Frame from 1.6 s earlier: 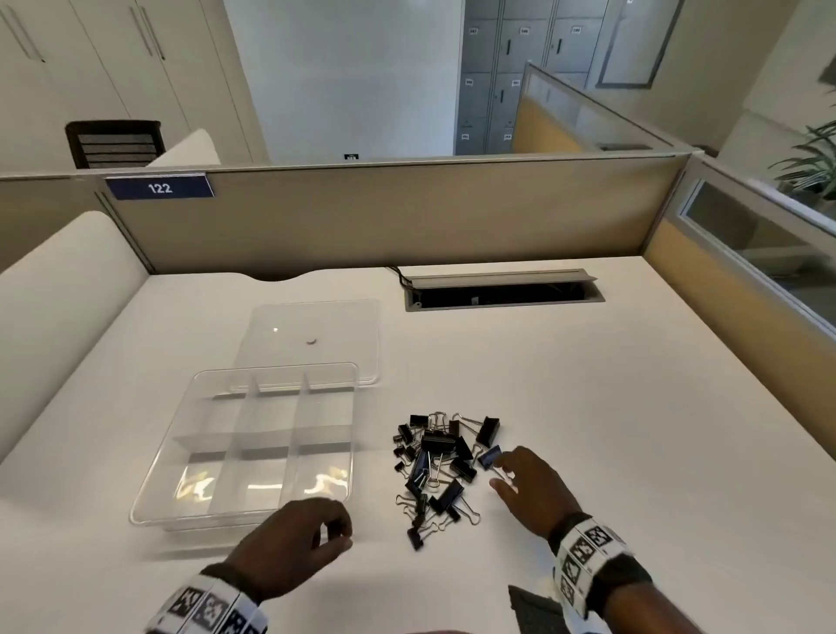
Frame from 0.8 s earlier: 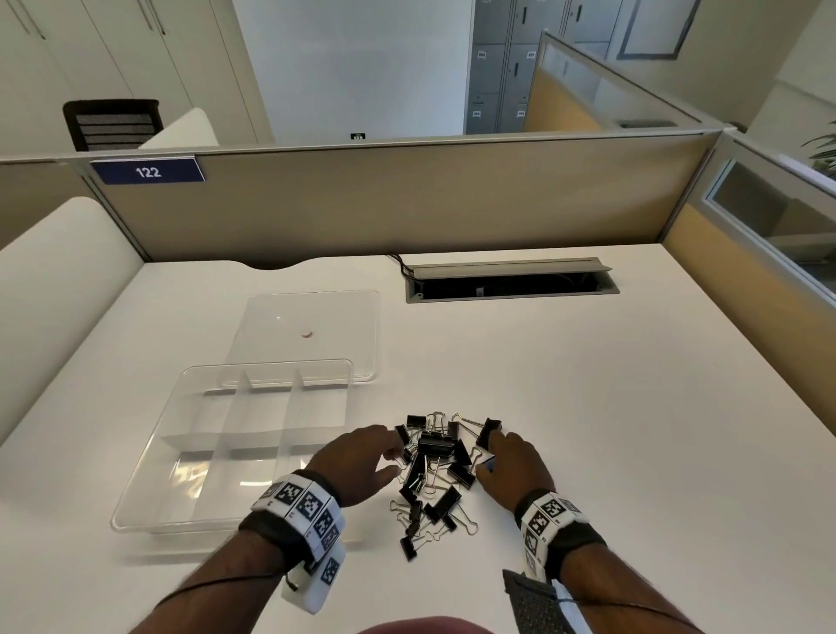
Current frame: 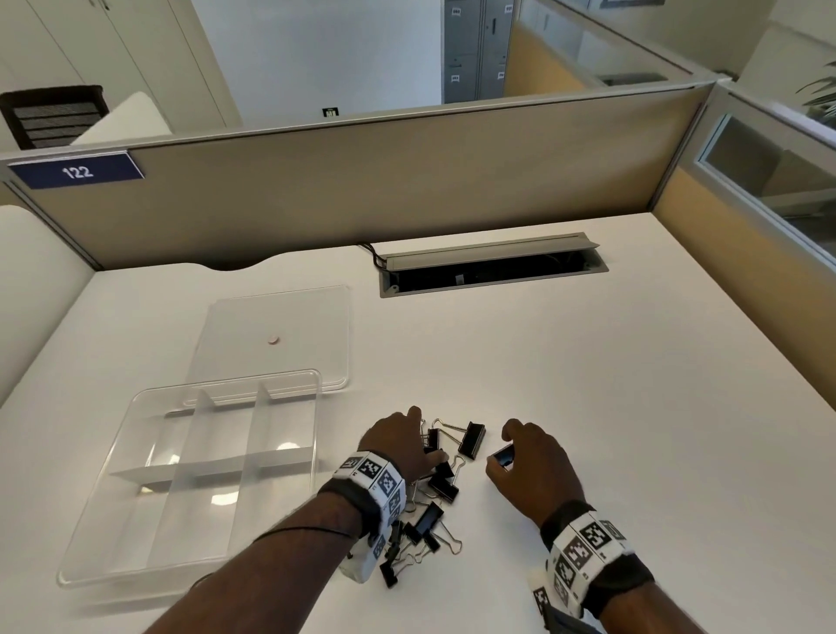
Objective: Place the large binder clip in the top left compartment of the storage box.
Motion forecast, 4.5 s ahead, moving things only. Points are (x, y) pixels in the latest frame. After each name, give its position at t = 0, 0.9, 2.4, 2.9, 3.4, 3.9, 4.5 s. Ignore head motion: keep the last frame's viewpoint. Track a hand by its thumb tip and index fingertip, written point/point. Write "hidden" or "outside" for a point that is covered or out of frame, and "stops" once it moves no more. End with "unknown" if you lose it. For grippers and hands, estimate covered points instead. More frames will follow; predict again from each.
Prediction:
medium black binder clip: (504, 456) (420, 426) (176, 432) (170, 424) stops
large black binder clip: (432, 441) (309, 442) (165, 460) stops
large black binder clip: (472, 441) (472, 441) (472, 441) (472, 441) (469, 442) (467, 443) (489, 431)
left hand: (443, 453)/(416, 419) (326, 450)/(299, 425) (103, 448)/(101, 431) (179, 434)/(176, 420) (330, 446)/(327, 429) (383, 467)/(382, 451) (415, 462)/(403, 440)
right hand: (491, 456)/(501, 441) (405, 440)/(414, 417) (137, 436)/(117, 397) (237, 447)/(240, 414) (407, 452)/(411, 435) (465, 459)/(462, 434) (489, 451)/(488, 417)

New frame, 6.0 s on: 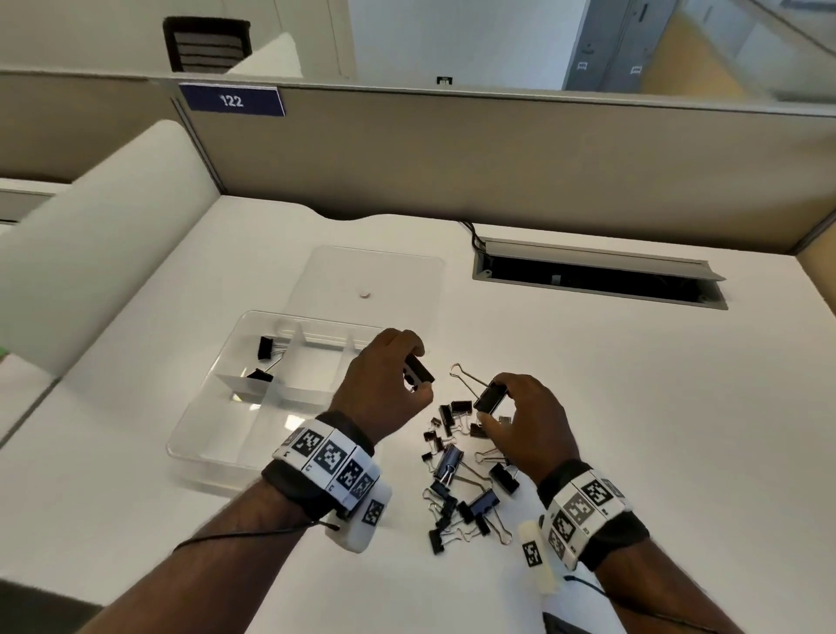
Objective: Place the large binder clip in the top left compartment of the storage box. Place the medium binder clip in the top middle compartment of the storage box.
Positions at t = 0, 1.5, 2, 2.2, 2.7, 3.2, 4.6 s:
large black binder clip: (490, 397) (322, 344) (267, 357) (272, 362) stops
large black binder clip: (418, 371) (279, 352) (280, 345) stops
left hand: (427, 387)/(423, 360) (259, 333)/(255, 315) (208, 338)/(214, 320) (215, 342)/(221, 324) (289, 360)/(295, 342) (401, 418)/(408, 398) (428, 447)/(445, 439)
right hand: (482, 417)/(491, 389) (302, 357)/(305, 341) (258, 359)/(250, 346) (278, 367)/(265, 344) (374, 397)/(376, 368) (505, 453)/(508, 432) (508, 474)/(509, 450)

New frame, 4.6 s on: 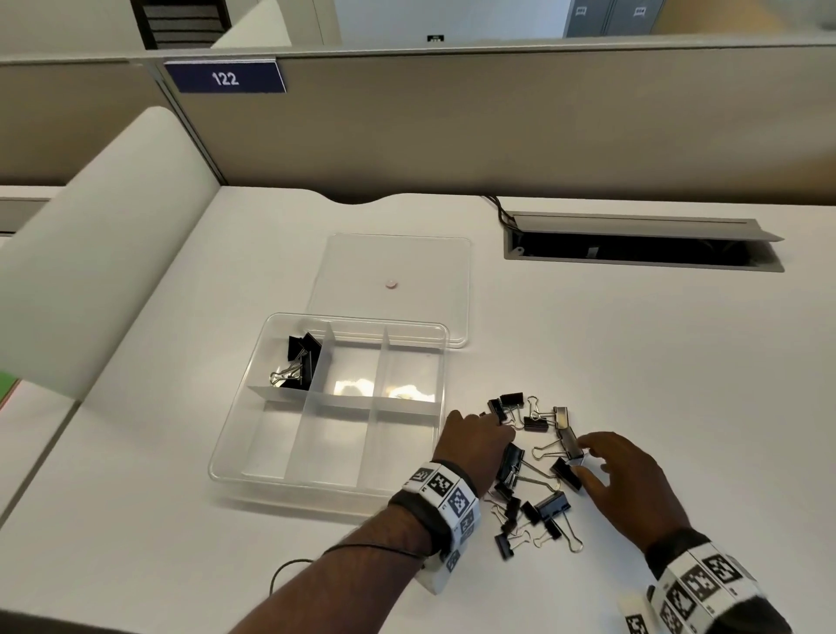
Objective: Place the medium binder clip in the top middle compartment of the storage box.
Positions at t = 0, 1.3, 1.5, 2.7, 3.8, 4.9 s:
large black binder clip: (511, 465) (507, 458) (496, 443) (479, 430) (242, 350) (229, 356)
left hand: (487, 448)/(502, 438) (513, 480)/(505, 435) (506, 466)/(497, 420) (487, 451)/(468, 415) (249, 357)/(225, 343) (225, 360)/(207, 347)
right hand: (577, 472)/(576, 447) (582, 469)/(581, 447) (576, 465)/(577, 442) (523, 438)/(526, 412) (304, 347)/(302, 326) (284, 356)/(295, 338)

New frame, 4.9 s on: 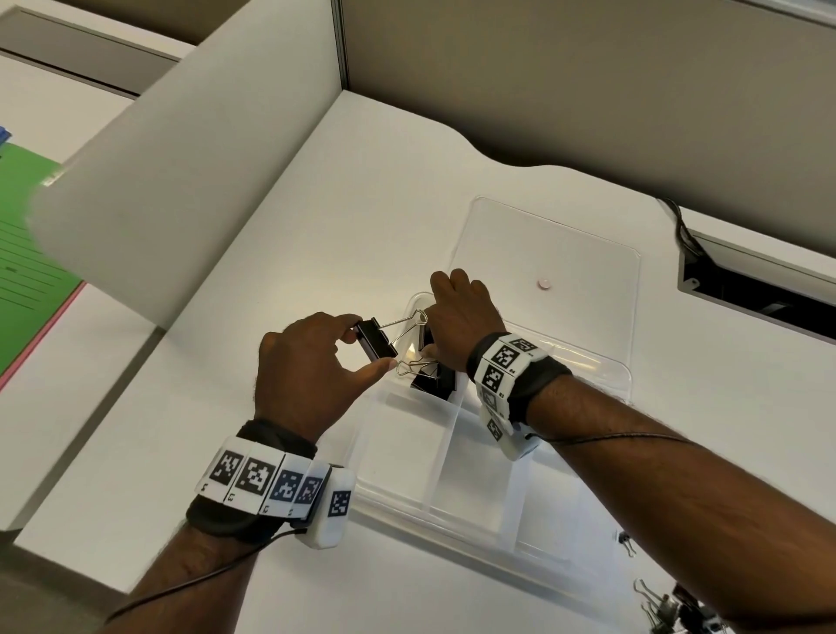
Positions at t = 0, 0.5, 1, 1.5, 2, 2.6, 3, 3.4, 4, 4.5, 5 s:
medium black binder clip: (425, 335) (422, 329) (491, 319) (572, 382) (637, 446) outside outside (789, 631) stops
large black binder clip: (375, 340) (382, 338) (406, 325) (418, 342) (456, 353) (427, 359) stops
medium black binder clip: (720, 623) (720, 623) (720, 623) (720, 623) (720, 623) (720, 623) (720, 623) (720, 623) (720, 623) (724, 614) (705, 609)
left hand: (397, 361)/(364, 329) (405, 361)/(372, 329) (431, 351)/(400, 317) (448, 371)/(425, 329) (516, 391)/(507, 361) (731, 598)/(735, 554) (758, 624)/(746, 580) (733, 626)/(732, 586) (719, 629)/(750, 609) (733, 625)/(740, 597) (694, 628)/(716, 585)
right hand: (427, 350)/(442, 330) (417, 354)/(435, 329) (480, 335)/(500, 314) (569, 403)/(594, 376) (635, 470)/(659, 439) outside outside outside/(800, 597) outside/(805, 614) outside/(809, 616) outside/(799, 605)

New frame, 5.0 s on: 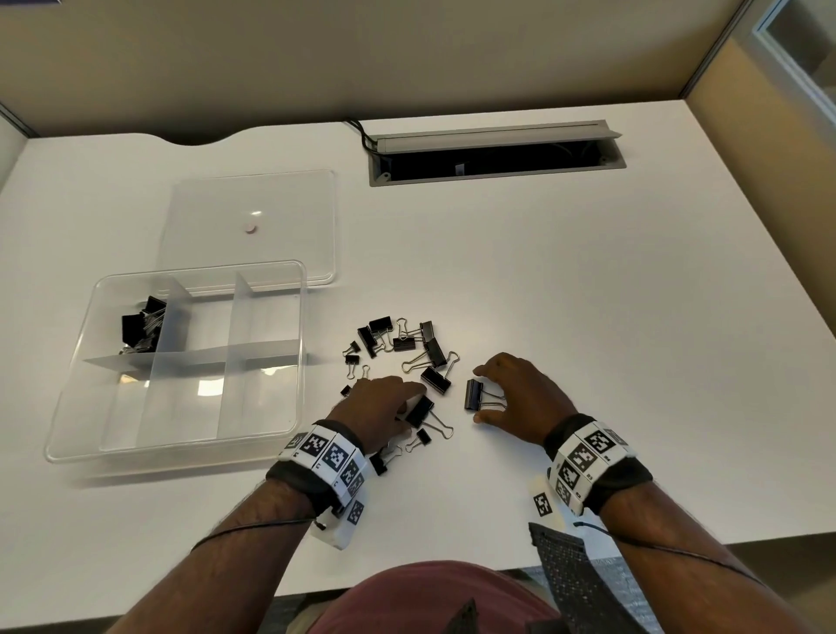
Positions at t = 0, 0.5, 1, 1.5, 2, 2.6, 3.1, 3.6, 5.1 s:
medium black binder clip: (473, 395) (472, 400) (457, 383) (440, 386) (439, 392) (507, 378) (517, 372) (513, 367) (194, 313)
medium black binder clip: (419, 412) (425, 411) (400, 367) (382, 343) (386, 338) (428, 351) (431, 353) (431, 364) (129, 325)
medium black binder clip: (436, 380) (436, 380) (436, 380) (430, 381) (433, 391) (497, 381) (506, 375) (501, 370) (200, 341)
medium black binder clip: (435, 353) (435, 353) (435, 353) (435, 353) (435, 353) (437, 352) (438, 356) (439, 367) (170, 325)
left hand: (405, 428)/(422, 391) (422, 414)/(438, 387) (403, 384)/(405, 348) (387, 355)/(376, 324) (391, 352)/(380, 322) (437, 366)/(427, 341) (442, 370)/(427, 344) (438, 381)/(428, 346) (145, 328)/(135, 301)
right hand: (476, 417)/(476, 373) (472, 413)/(461, 389) (465, 394)/(443, 373) (434, 401)/(418, 365) (438, 406)/(421, 376) (499, 396)/(491, 365) (508, 388)/(504, 357) (503, 387)/(499, 355) (202, 332)/(195, 306)

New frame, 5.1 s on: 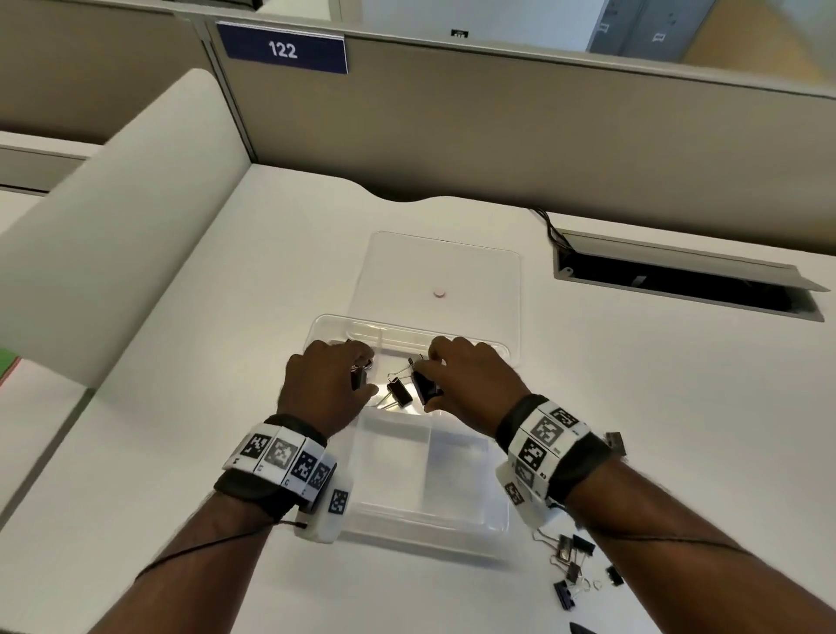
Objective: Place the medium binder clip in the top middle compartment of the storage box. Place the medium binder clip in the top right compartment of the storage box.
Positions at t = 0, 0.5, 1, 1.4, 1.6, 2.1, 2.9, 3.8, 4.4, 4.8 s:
medium black binder clip: (426, 383) (391, 391) hidden hidden hidden hidden hidden hidden hidden hidden
medium black binder clip: (358, 376) (348, 383) (400, 396) hidden hidden hidden hidden hidden hidden hidden
medium black binder clip: (362, 373) (358, 379) (421, 366) stops
smaller glossy black binder clip: (615, 443) (615, 443) (615, 443) (615, 443) (615, 443) (615, 443) (618, 450) (678, 475) (675, 477) (670, 475)
smaller black binder clip: hidden hidden hidden (589, 451) (589, 451) (589, 451) (589, 451) (592, 451) (595, 459) (604, 485)
left hand: (376, 385)/(369, 355) (361, 391)/(356, 358) (416, 404)/(410, 373) (511, 457)/(507, 424) (556, 481)/(552, 448) (580, 490)/(575, 455) (567, 461)/(566, 435) (605, 464)/(596, 440) (606, 467)/(594, 451) (614, 494)/(606, 472)
right hand: (429, 405)/(425, 375) (428, 403)/(378, 346) (540, 458)/(527, 403) (611, 498)/(614, 443) (638, 509)/(640, 455) (643, 498)/(640, 451) (624, 470)/(613, 426) (681, 492)/(685, 443) (678, 493)/(688, 441) (673, 490)/(673, 445)

